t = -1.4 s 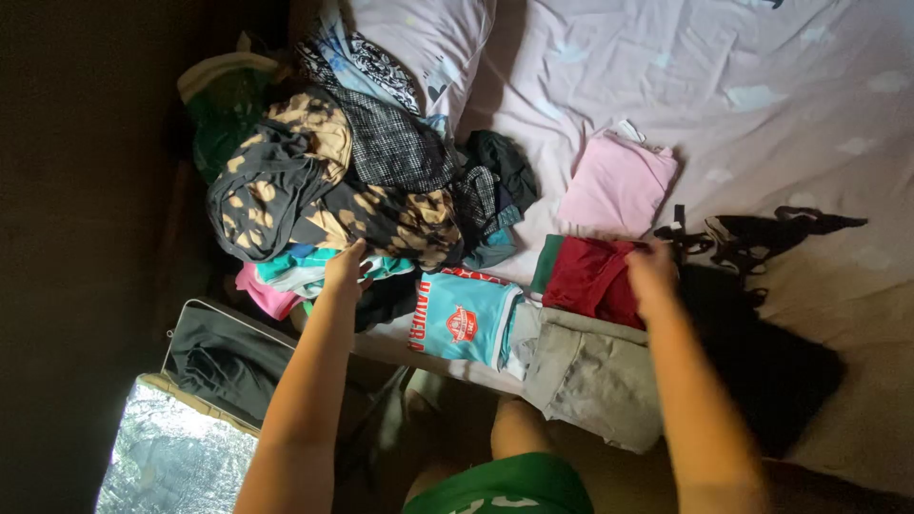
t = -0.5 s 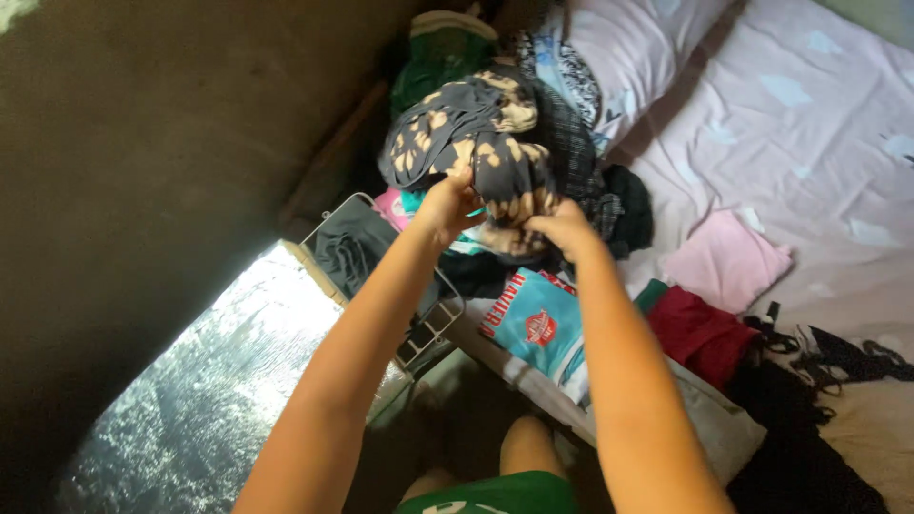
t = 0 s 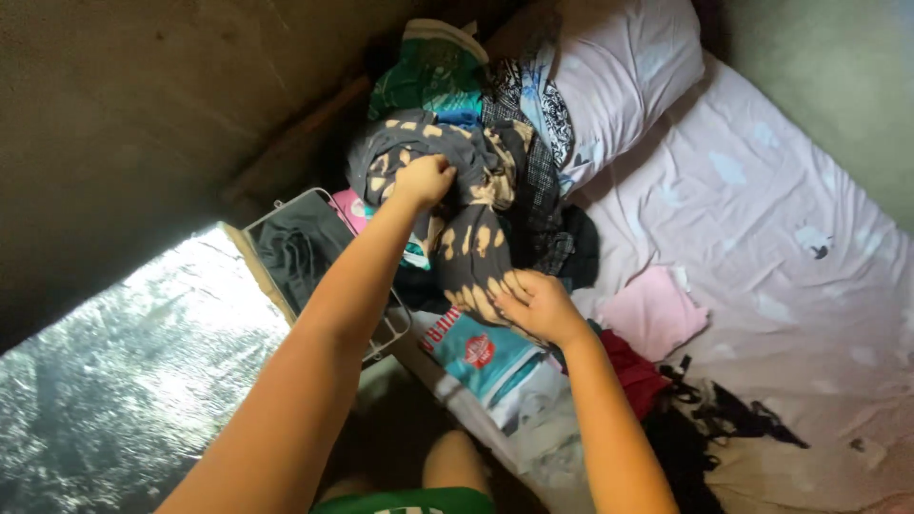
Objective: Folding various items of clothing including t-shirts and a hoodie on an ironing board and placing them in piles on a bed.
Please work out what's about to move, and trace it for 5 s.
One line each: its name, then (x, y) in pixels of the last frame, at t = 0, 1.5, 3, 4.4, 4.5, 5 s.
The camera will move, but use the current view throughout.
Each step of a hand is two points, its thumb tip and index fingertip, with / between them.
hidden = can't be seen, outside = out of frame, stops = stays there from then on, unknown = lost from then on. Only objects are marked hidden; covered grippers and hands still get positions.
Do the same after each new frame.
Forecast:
black and beige tie-dye t-shirt: (457, 200) (135, 443) outside (115, 458) (143, 460) (155, 416)
left hand: (458, 171)/(448, 170) outside outside outside outside outside
right hand: (497, 297)/(516, 299) (252, 379)/(245, 364) (126, 189)/(77, 188) (369, 327)/(343, 299) (397, 355)/(375, 345) (296, 282)/(305, 268)

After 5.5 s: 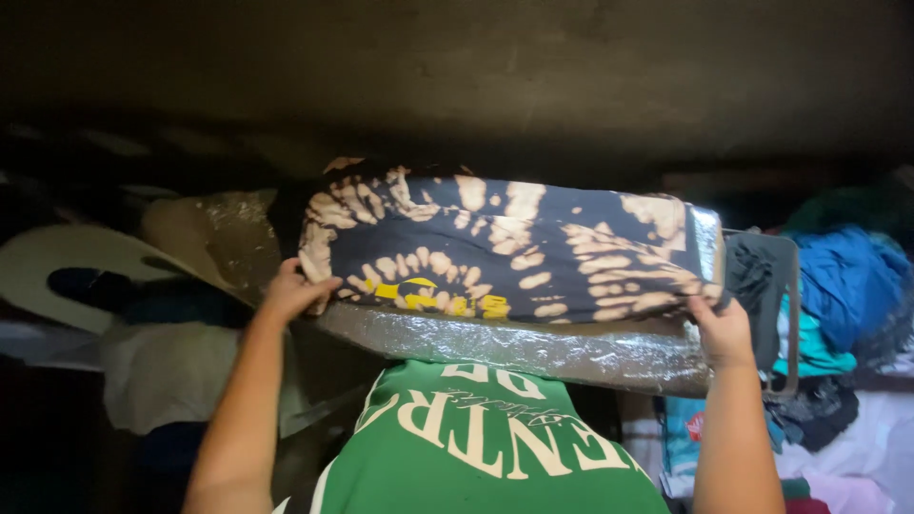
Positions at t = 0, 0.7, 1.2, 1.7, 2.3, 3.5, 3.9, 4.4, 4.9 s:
black and beige tie-dye t-shirt: (500, 246) (517, 255) (507, 237) (534, 81) (519, 145) (489, 232) (469, 218) (504, 257) (522, 273)
left hand: (334, 280)/(308, 262) (283, 300)/(286, 273) (269, 231)/(258, 206) (266, 77)/(200, 20) (232, 124)/(190, 75) (313, 240)/(309, 218) (312, 244)/(312, 223) (292, 294)/(283, 281) (355, 217)/(344, 205)
right hand: (692, 297)/(693, 287) (759, 317)/(750, 321) (732, 276)/(733, 279) (789, 155)/(817, 97) (800, 193)/(842, 160) (443, 120)/(450, 98) (433, 91)/(434, 80) (625, 289)/(650, 268) (485, 221)/(491, 204)

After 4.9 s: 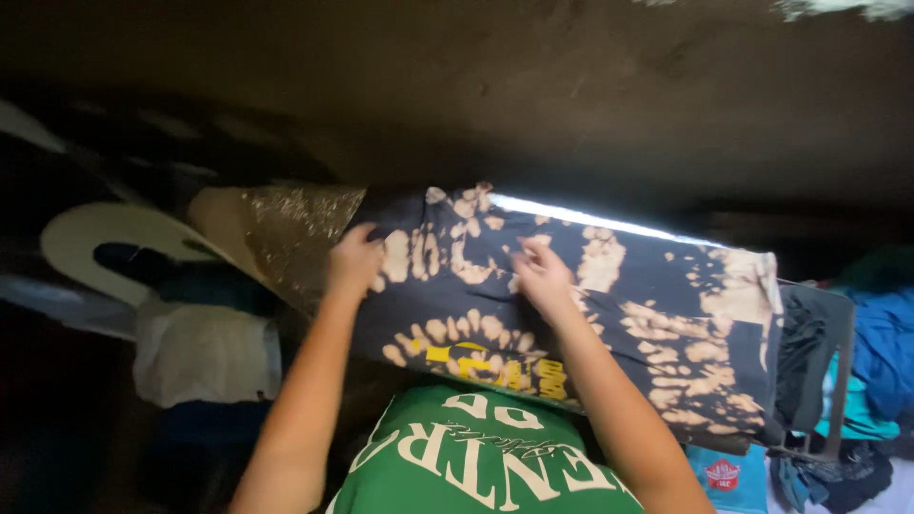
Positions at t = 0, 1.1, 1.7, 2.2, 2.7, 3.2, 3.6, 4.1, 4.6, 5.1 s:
black and beige tie-dye t-shirt: (550, 314) (543, 301) (555, 296) (557, 334) (544, 338) (548, 336) (578, 354) (616, 354) (529, 331) (571, 331)
left hand: (381, 242)/(371, 226) (397, 175)/(382, 177) (390, 150)/(380, 138) (331, 322)/(336, 312) (353, 302)/(304, 274) (353, 303)/(344, 274) (481, 365)/(499, 314) (461, 312)/(442, 288) (413, 299)/(413, 276) (490, 308)/(482, 280)
right hand: (516, 257)/(523, 239) (733, 257)/(746, 239) (770, 271)/(769, 264) (763, 378)/(755, 365) (719, 352)/(727, 351) (604, 325)/(604, 306) (494, 313)/(501, 281) (556, 343)/(569, 323) (454, 323)/(447, 296) (610, 339)/(637, 331)

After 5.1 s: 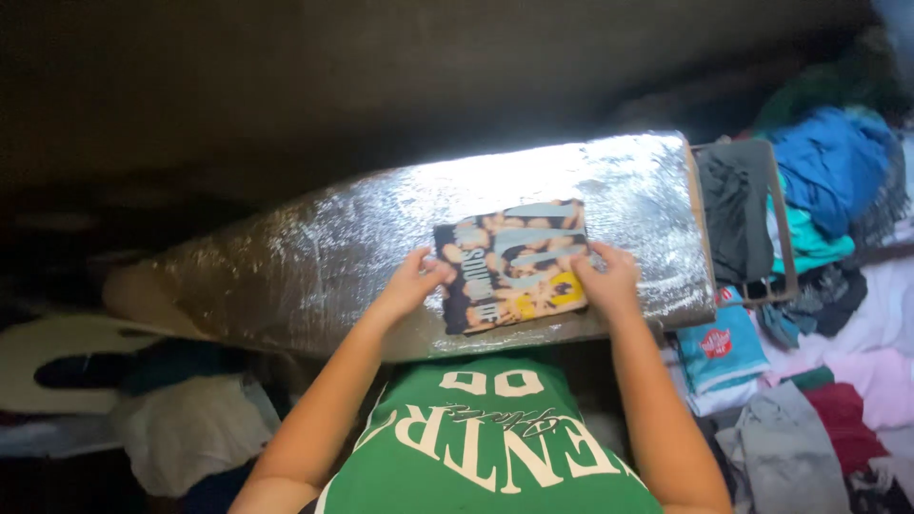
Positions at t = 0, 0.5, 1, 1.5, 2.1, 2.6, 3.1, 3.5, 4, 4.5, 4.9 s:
black and beige tie-dye t-shirt: (514, 266) (596, 325) (795, 445) (754, 371) (726, 362) (767, 373) stops
blue t-shirt: (834, 168) (834, 168) (834, 168) (834, 168) (834, 168) (845, 189) outside (770, 357) (619, 305) (569, 132) (542, 250)
left hand: (446, 272)/(432, 248) (476, 293)/(520, 275) (645, 388)/(663, 359) (650, 330)/(656, 310) (738, 280)/(755, 272) (743, 243)/(749, 235) (837, 346)/(846, 353) (640, 312)/(642, 309) (523, 291)/(534, 270) (347, 143)/(345, 139) (375, 323)/(379, 309)
right hand: (573, 260)/(597, 243) (592, 340)/(575, 307) (736, 477)/(736, 451) (678, 425)/(697, 419) (658, 424)/(672, 419) (672, 416)/(672, 408) (836, 359)/(821, 334) (740, 329)/(758, 280) (670, 257)/(661, 221) (797, 107)/(786, 83) (714, 286)/(700, 271)

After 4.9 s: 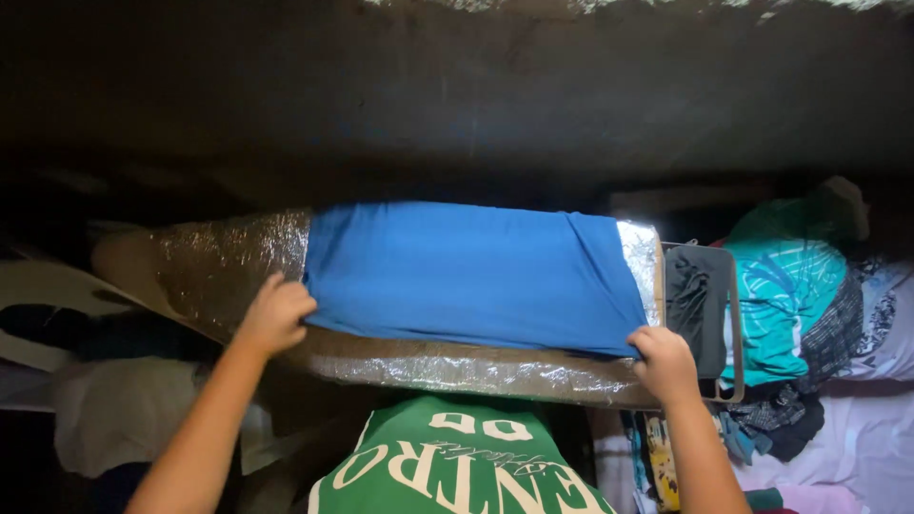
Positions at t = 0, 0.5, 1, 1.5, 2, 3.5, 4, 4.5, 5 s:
blue t-shirt: (471, 277) (491, 293) (517, 305) (548, 315) (468, 163) (510, 248) (449, 220) (475, 306) (478, 279)
left hand: (301, 326)/(308, 311) (337, 376)/(366, 343) (462, 382)/(479, 347) (459, 332)/(485, 310) (305, 163)/(310, 147) (326, 193)/(330, 183) (180, 196)/(182, 193) (282, 408)/(295, 400) (323, 270)/(313, 245)
right hand: (642, 354)/(631, 336) (686, 383)/(668, 367) (472, 408)/(460, 343) (592, 387)/(585, 385) (610, 146)/(601, 121) (648, 258)/(643, 235) (728, 296)/(735, 308) (666, 402)/(655, 387) (635, 320)/(650, 295)

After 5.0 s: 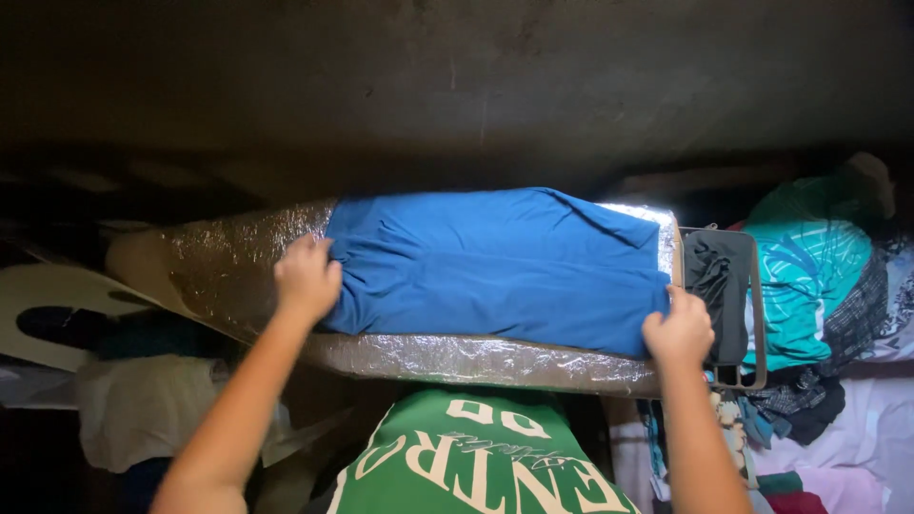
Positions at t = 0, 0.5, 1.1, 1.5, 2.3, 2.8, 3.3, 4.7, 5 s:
blue t-shirt: (496, 271) (492, 270) (497, 283) (504, 282) (497, 325) (420, 319) (425, 317) (739, 457) (790, 444)
left hand: (336, 264)/(326, 238) (385, 301)/(378, 268) (370, 181)/(350, 173) (327, 205)/(328, 185) (361, 327)/(317, 310) (343, 307)/(332, 303) (380, 325)/(380, 309) (683, 419)/(690, 392) (772, 397)/(773, 386)
right hand: (654, 311)/(668, 286) (595, 312)/(609, 282) (627, 239)/(625, 219) (671, 258)/(666, 254) (641, 319)/(665, 331) (454, 311)/(465, 275) (480, 328)/(482, 310) outside (767, 400)/(787, 396)

